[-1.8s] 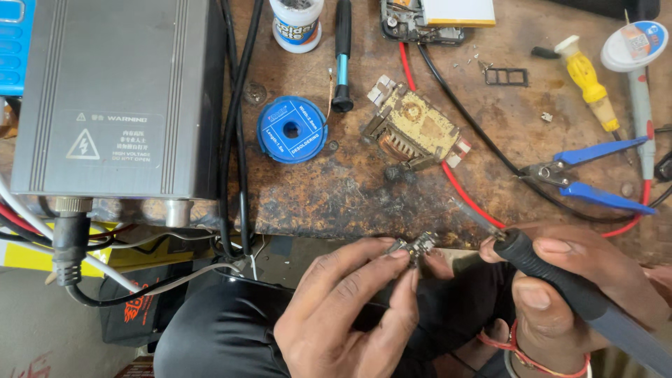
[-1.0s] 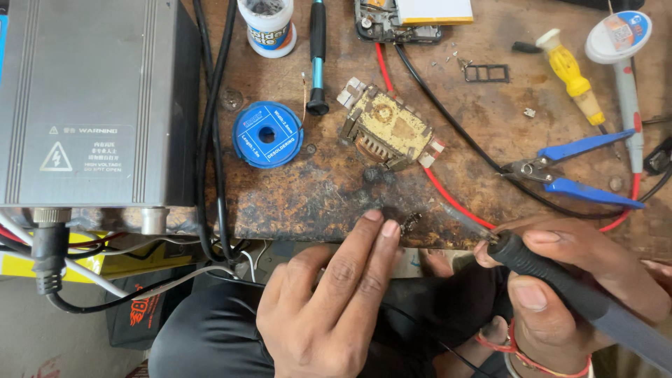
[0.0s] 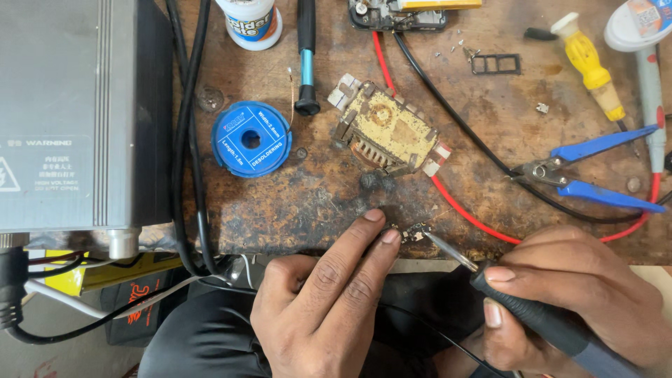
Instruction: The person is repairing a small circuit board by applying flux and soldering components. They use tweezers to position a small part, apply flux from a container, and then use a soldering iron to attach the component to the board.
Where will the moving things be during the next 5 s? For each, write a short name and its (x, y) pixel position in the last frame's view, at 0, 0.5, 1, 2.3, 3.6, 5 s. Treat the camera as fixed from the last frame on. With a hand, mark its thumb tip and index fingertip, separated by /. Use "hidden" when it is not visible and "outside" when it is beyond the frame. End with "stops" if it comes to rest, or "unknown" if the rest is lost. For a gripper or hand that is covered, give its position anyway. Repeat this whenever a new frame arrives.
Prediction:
small black circuit board: (406, 235) (407, 234) (407, 234) (413, 230) (420, 237) (422, 236)
left hand: (369, 252)/(387, 233) (369, 255)/(386, 234) (370, 255)/(388, 234) (416, 268)/(410, 254) (406, 261)/(409, 247) (407, 263)/(411, 247)
right hand: (485, 294)/(500, 267) (486, 296)/(498, 270) (484, 296)/(499, 267) (474, 299)/(494, 264) (498, 289)/(523, 258) (491, 283)/(514, 255)

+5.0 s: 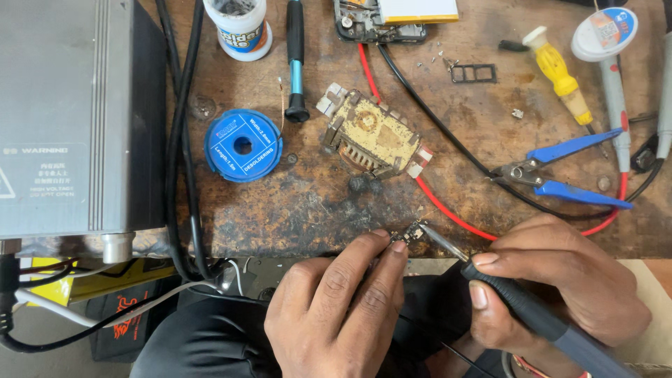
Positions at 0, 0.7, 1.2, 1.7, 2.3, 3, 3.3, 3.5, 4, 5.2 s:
soldering iron with black grip: (525, 307) (526, 307) (530, 310) (531, 310) (524, 314) (516, 322) (516, 322) (518, 322) (512, 319) (538, 325)
left hand: (395, 261)/(397, 245) (396, 266)/(398, 245) (396, 266)/(397, 246) (396, 265)/(397, 245) (396, 263)/(399, 245) (392, 288)/(405, 247) (394, 284)/(402, 247) (394, 285)/(401, 247) (393, 285)/(401, 246) (399, 270)/(398, 237)
right hand: (473, 278)/(493, 251) (476, 277)/(494, 251) (481, 282)/(498, 254) (479, 284)/(498, 254) (472, 286)/(493, 260) (464, 292)/(489, 271) (464, 289)/(488, 271) (466, 288)/(491, 271) (461, 289)/(483, 267) (493, 300)/(520, 278)

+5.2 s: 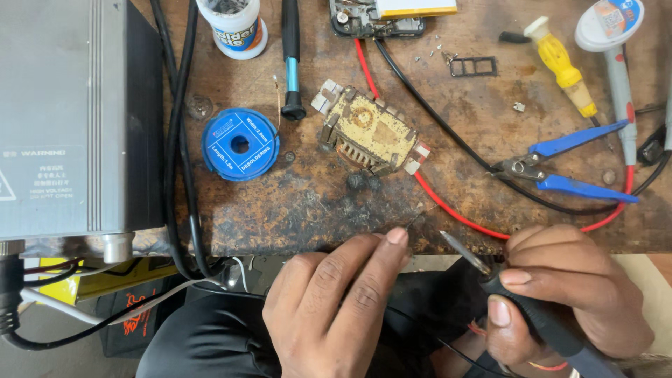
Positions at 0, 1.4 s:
left hand: (399, 263)/(396, 230) (397, 241)/(376, 208)

